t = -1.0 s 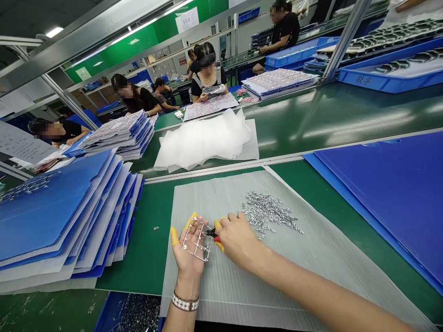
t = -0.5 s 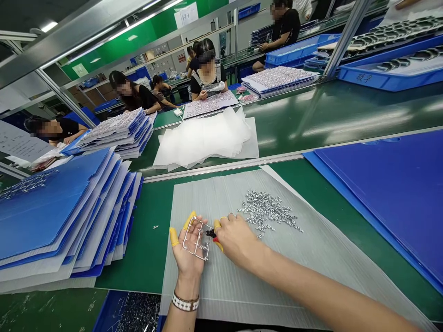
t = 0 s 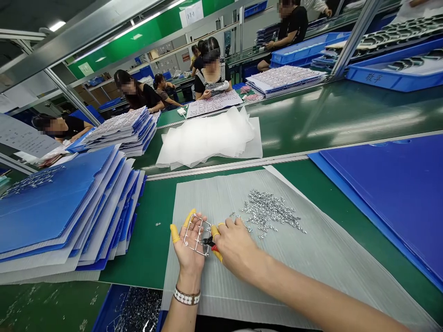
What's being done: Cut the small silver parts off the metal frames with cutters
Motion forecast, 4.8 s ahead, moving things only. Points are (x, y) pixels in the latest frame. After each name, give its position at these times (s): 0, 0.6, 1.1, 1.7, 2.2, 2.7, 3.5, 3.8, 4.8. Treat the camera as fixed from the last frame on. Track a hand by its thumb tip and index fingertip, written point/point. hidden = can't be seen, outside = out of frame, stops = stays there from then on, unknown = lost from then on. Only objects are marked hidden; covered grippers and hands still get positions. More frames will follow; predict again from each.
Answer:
red-handled cutters: (212, 244) (216, 242) (221, 235) (208, 229) (232, 275) (244, 245) (229, 263) (228, 263) (238, 248)
silver metal frame: (198, 235) (187, 237) hidden hidden hidden hidden hidden hidden hidden
left hand: (175, 223)/(193, 213) (162, 229)/(181, 216) unknown
right hand: (218, 248)/(220, 242) (221, 243)/(224, 240) (226, 238)/(223, 237) (215, 236)/(210, 234) (233, 259)/(230, 265) (248, 252)/(240, 248) (240, 256)/(234, 260) (238, 255)/(233, 259) (245, 247)/(236, 244)

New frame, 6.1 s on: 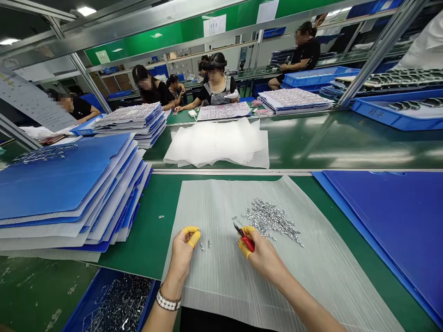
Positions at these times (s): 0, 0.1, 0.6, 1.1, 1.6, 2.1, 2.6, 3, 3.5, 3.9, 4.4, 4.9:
red-handled cutters: (244, 238) (242, 233) (241, 220) (241, 220) (256, 221) (253, 227) (246, 220) (249, 229) (250, 232) (254, 221) (243, 219) (245, 218)
few small silver parts: (201, 239) (204, 237) (225, 223) (229, 222) (233, 221) (235, 224) (237, 226) (235, 224) (236, 226) (235, 225) stops
left hand: (200, 232)/(198, 230) (204, 232)/(202, 229) (224, 223)/(221, 221) (230, 222)/(225, 220) (234, 223)/(230, 220) (236, 226)/(232, 223) (238, 228)/(236, 225) (235, 226)/(232, 224) (235, 227)/(232, 224) (235, 225)/(232, 223) stops
right hand: (243, 242)/(240, 235) (237, 237)/(236, 231) (229, 224)/(231, 216) (230, 223)/(230, 215) (263, 228)/(256, 221) (255, 232)/(255, 232) (234, 221)/(239, 225) (252, 233)/(251, 234) (256, 235)/(254, 236) (248, 226)/(246, 226) (234, 224)/(235, 223) (239, 226)/(237, 222)

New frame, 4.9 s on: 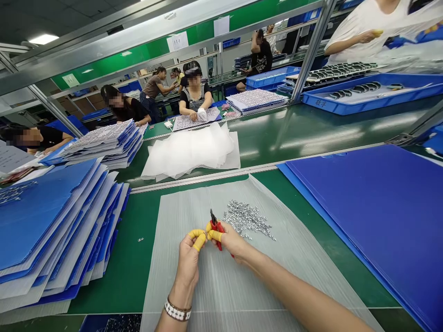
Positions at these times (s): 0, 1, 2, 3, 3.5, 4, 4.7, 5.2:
red-handled cutters: (216, 226) (231, 223) (236, 231) (185, 257) (185, 257) (181, 258) (196, 238) (204, 230)
few small silver parts: (206, 232) (211, 226) (209, 226) hidden hidden hidden (177, 251) (194, 238)
left hand: (204, 234)/(205, 233) (210, 227)/(210, 225) (205, 225)/(206, 224) (180, 264)/(181, 266) unknown
right hand: (211, 235)/(210, 231) (224, 225)/(221, 221) (234, 232)/(226, 227) (196, 253)/(190, 253) (197, 256)/(189, 253) (192, 258)/(186, 252) (192, 243)/(189, 236) (195, 237)/(194, 228)

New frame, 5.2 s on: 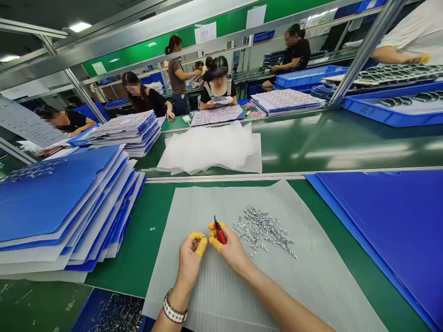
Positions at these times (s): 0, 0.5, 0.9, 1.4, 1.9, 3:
red-handled cutters: (219, 231) (220, 232) (226, 234) (240, 232) (247, 242) (244, 249)
few small silver parts: (208, 237) (210, 237) (214, 237) (228, 234) (229, 237) (229, 244)
left hand: (206, 237)/(205, 238) (209, 237)/(207, 238) (215, 239)/(213, 238) (230, 235)/(227, 235) (229, 240)/(226, 235) (227, 246)/(228, 244)
right hand: (210, 237)/(209, 228) (210, 238)/(210, 228) (215, 239)/(215, 229) (232, 234)/(231, 224) (253, 247)/(248, 244) (254, 252)/(245, 247)

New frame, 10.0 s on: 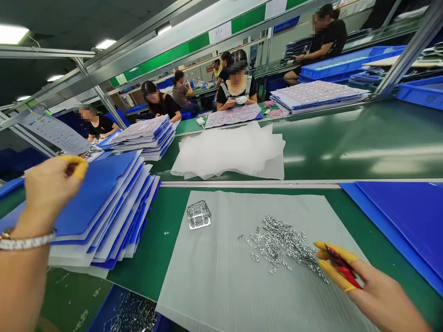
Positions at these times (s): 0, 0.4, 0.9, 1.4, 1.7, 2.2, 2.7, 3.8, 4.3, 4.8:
red-handled cutters: (342, 267) (253, 259) (252, 269) outside (230, 314) (220, 270) (219, 265) (213, 267) (222, 254) (220, 253)
silver metal frame: (89, 159) (222, 255) (222, 266) (212, 284) (214, 286) (209, 268) (204, 261) stops
left hand: (86, 168)/(87, 167) (212, 276)/(221, 279) (218, 291)/(223, 285) (194, 252)/(213, 245) (195, 248)/(217, 244) (194, 245)/(215, 241) (185, 242)/(208, 236) (187, 244)/(207, 238) (186, 241)/(209, 236) (188, 242)/(211, 235)
right hand: (319, 264)/(317, 248) (238, 261)/(241, 261) (239, 268)/(241, 268) (225, 306)/(223, 308) (232, 303)/(220, 293) (224, 270)/(214, 253) (219, 268)/(222, 260) (213, 271)/(219, 263) (222, 259)/(228, 251) (220, 256)/(226, 250)

